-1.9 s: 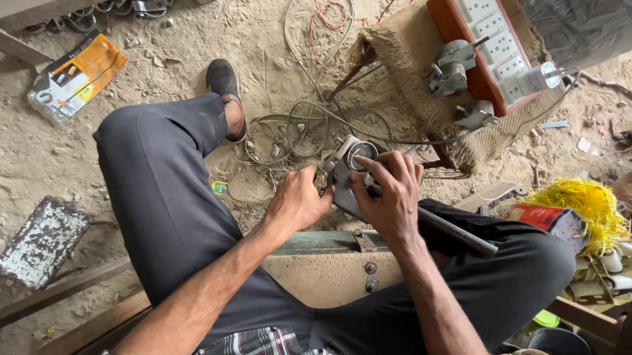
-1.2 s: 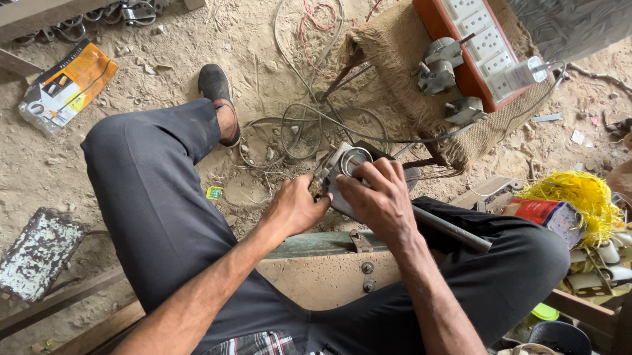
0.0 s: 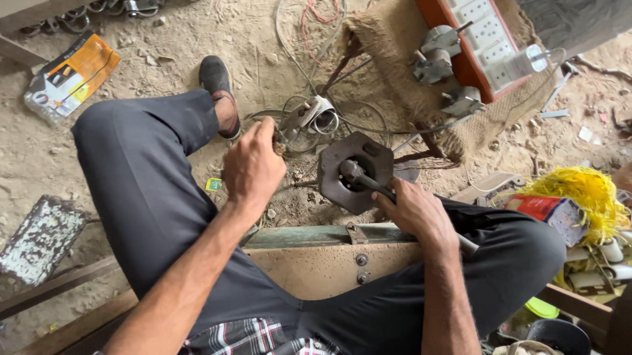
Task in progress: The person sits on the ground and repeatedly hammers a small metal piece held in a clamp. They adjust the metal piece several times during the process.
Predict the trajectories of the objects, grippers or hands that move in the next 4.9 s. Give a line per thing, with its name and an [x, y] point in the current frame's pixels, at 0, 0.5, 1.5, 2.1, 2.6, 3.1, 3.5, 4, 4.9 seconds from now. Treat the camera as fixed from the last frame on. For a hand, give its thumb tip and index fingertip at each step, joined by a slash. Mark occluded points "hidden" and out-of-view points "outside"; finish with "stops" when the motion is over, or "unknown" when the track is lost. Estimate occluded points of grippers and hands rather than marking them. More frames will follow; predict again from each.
steel hammer: [391, 196] [393, 193] [375, 168] [365, 170] [387, 153] [365, 170] [386, 150] [413, 148] [416, 151]
locking pliers: [280, 138] [292, 154] [260, 132] [270, 139] [296, 155] [297, 157] [298, 151] [353, 147] [355, 148]
metal ring piece with plate and pin: [322, 118] [329, 146] [279, 92] [292, 100] [328, 144] [327, 142] [334, 143] [373, 148] [374, 151]
left hand: [266, 138]/[269, 136] [276, 161]/[281, 158] [282, 150]/[276, 149] [287, 158]/[284, 154] [292, 178]/[289, 161] [301, 180]/[295, 166] [288, 167]/[291, 162] [334, 141]/[336, 142] [330, 146]/[334, 147]
right hand: [373, 197]/[389, 197] [374, 193]/[388, 189] [378, 164]/[385, 185] [368, 169]/[377, 188] [395, 156]/[395, 187] [369, 167]/[375, 187] [395, 155]/[392, 186] [418, 153]/[408, 183] [414, 161]/[411, 178]

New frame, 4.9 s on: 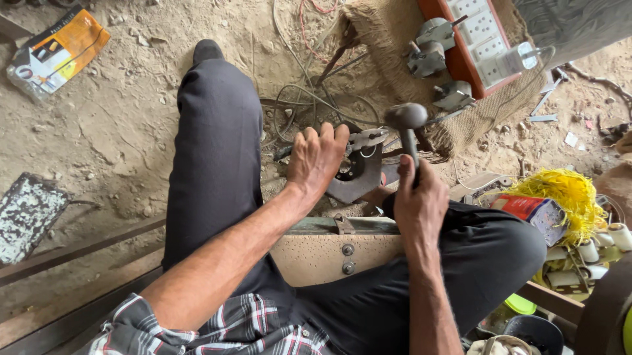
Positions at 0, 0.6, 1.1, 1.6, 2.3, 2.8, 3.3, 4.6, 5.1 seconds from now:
steel hammer: [410, 148] [404, 156] [404, 159] [406, 163] [418, 166] [399, 163] [406, 165] stops
locking pliers: [350, 142] [348, 143] [344, 146] [351, 141] [343, 130] [346, 136] [348, 134] [349, 133] [351, 129]
left hand: [324, 139]/[329, 140] [326, 138]/[329, 141] [316, 148]/[330, 135] [324, 134]/[328, 135] [335, 111]/[329, 119] [334, 121]/[334, 125] [337, 114]/[329, 124] [333, 115]/[331, 124] [338, 112]/[336, 118]
right hand: [407, 157]/[404, 175] [402, 167]/[393, 175] [402, 170]/[392, 186] [402, 175]/[391, 188] [413, 175]/[400, 193] [399, 174]/[389, 183] [409, 173]/[390, 187] [403, 170]/[387, 185] [403, 168]/[391, 184]

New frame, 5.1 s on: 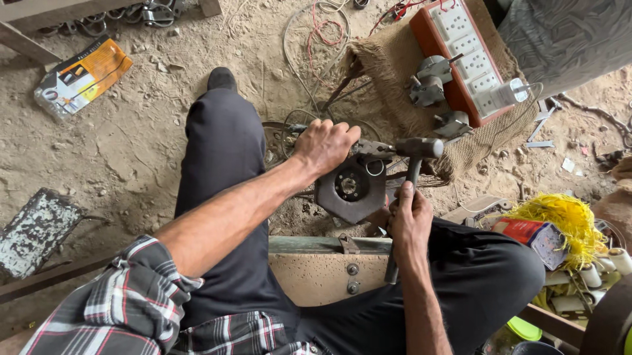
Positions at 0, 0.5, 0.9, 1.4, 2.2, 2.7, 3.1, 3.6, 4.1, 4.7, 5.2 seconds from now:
steel hammer: [411, 179] [420, 180] [337, 190] [304, 198] [285, 214] [357, 182] [410, 167] [375, 167] [354, 177] [356, 176] [415, 167]
locking pliers: [358, 146] [345, 128] [252, 72] [238, 73] [253, 77] [297, 109] [300, 150] [301, 152] [303, 152] [299, 155] [324, 129]
metal ring piece with plate and pin: [374, 164] [363, 157] [295, 68] [237, 37] [232, 39] [301, 110] [329, 147] [324, 151] [317, 149] [333, 150] [378, 134]
left hand: [347, 130]/[344, 136] [322, 122]/[326, 129] [267, 96]/[264, 83] [257, 93]/[250, 91] [272, 98]/[264, 94] [279, 127]/[286, 116] [300, 174]/[298, 170] [289, 166]/[295, 161] [292, 170]/[292, 167] [291, 173]/[291, 167] [313, 140]/[314, 139]
right hand: [408, 183]/[397, 199] [419, 187]/[404, 202] [330, 208]/[325, 209] [300, 214]/[303, 210] [295, 230]/[299, 221] [343, 210]/[346, 196] [401, 179]/[395, 184] [373, 185]/[369, 197] [351, 190]/[361, 193] [368, 185]/[366, 207] [430, 186]/[407, 207]

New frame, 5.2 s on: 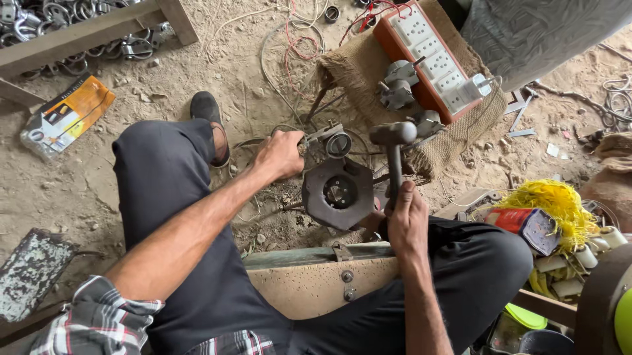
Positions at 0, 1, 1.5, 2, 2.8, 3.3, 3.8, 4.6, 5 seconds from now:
steel hammer: [395, 168] [355, 185] [345, 184] [344, 190] [352, 194] [355, 196] [354, 194] [355, 191] [354, 182]
locking pliers: [306, 141] [291, 150] [294, 150] [247, 146] [253, 55] [289, 68] [353, 104] [324, 122] [256, 171]
metal ring piece with plate and pin: [338, 144] [318, 144] [319, 143] [259, 126] outside stops
metal ring piece with plate and pin: [396, 95] [396, 95] [396, 95] [396, 95] [396, 95] [396, 95] [396, 95] [376, 90] [297, 156]
left hand: [297, 153]/[297, 152] [280, 169]/[283, 150] [286, 167]/[287, 158] [254, 153]/[254, 154] [260, 30]/[261, 36] [308, 73]/[302, 66] [343, 130]/[328, 87] [327, 137]/[325, 136] [255, 189]/[263, 182]
right hand: [410, 184]/[394, 207] [353, 201]/[361, 207] [347, 199]/[355, 202] [344, 209]/[353, 219] [351, 209]/[360, 212] [354, 208]/[359, 214] [355, 207]/[362, 211] [355, 206]/[360, 214] [355, 200]/[361, 207]

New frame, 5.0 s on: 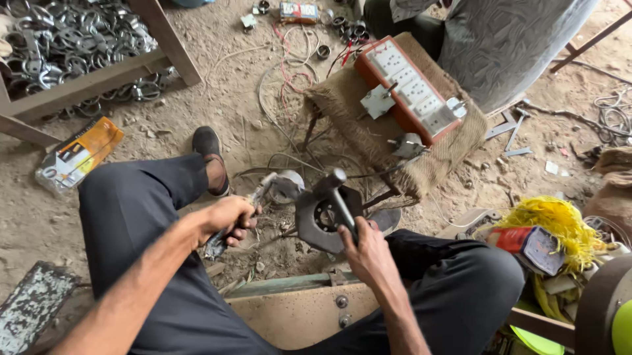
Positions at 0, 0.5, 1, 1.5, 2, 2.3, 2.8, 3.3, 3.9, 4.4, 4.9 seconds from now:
steel hammer: [344, 209] [325, 219] [331, 207] [331, 200] [347, 206] [343, 206] [356, 205] [354, 204] [341, 205] [327, 216] [335, 216]
locking pliers: [251, 202] [274, 213] [275, 209] [279, 208] [288, 206] [292, 206] [299, 206] [301, 203] [302, 205] [298, 201] [301, 197]
metal ring piece with plate and pin: [286, 186] [297, 204] [311, 200] [310, 203] [313, 199] [316, 198] [322, 200] [323, 198] [324, 200] [317, 200] [317, 191]
left hand: [250, 219]/[258, 212] [275, 223]/[269, 230] [279, 222]/[281, 221] [287, 216]/[275, 202] [286, 218]/[284, 213] [291, 218]/[286, 208] [298, 218]/[289, 207] [298, 218]/[291, 205] [296, 224]/[294, 206] [297, 214]/[294, 202] [300, 213]/[293, 208]
right hand: [344, 226]/[352, 233] [333, 232]/[346, 232] [334, 224]/[346, 225] [340, 223]/[345, 216] [345, 223]/[353, 228] [341, 223]/[352, 229] [357, 226]/[366, 221] [351, 223]/[359, 231] [343, 225]/[352, 227] [331, 231]/[341, 227] [336, 237]/[348, 237]

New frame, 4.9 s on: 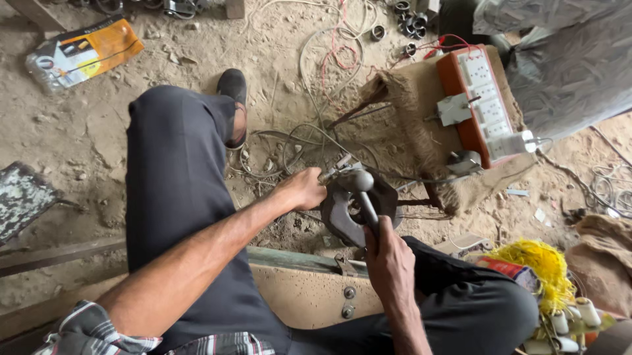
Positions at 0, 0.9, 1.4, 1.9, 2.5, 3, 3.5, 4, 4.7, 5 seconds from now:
steel hammer: [368, 210] [373, 212] [381, 209] [390, 209] [385, 213] [389, 212] [414, 206] [400, 217] [413, 208] [407, 211]
locking pliers: [326, 176] [301, 171] [313, 170] [312, 168] [320, 162] [342, 184] [317, 207] [316, 202] stops
metal ring piece with plate and pin: [348, 176] [330, 172] [338, 170] [340, 168] [357, 130] [385, 166] [355, 200] [353, 191] stops
left hand: [322, 193]/[312, 184] [305, 185]/[299, 172] [310, 181]/[303, 163] [308, 179]/[305, 167] [329, 162]/[329, 173] [347, 190]/[349, 204] [323, 214]/[318, 223] [322, 208]/[316, 217] stops
right hand: [365, 231]/[375, 234] [371, 231]/[382, 233] [377, 228]/[385, 231] [385, 226]/[389, 233] [378, 231]/[384, 227] [384, 229]/[387, 231] [410, 219]/[408, 237] [394, 231]/[404, 249] [402, 223]/[401, 236] [402, 224]/[400, 239]

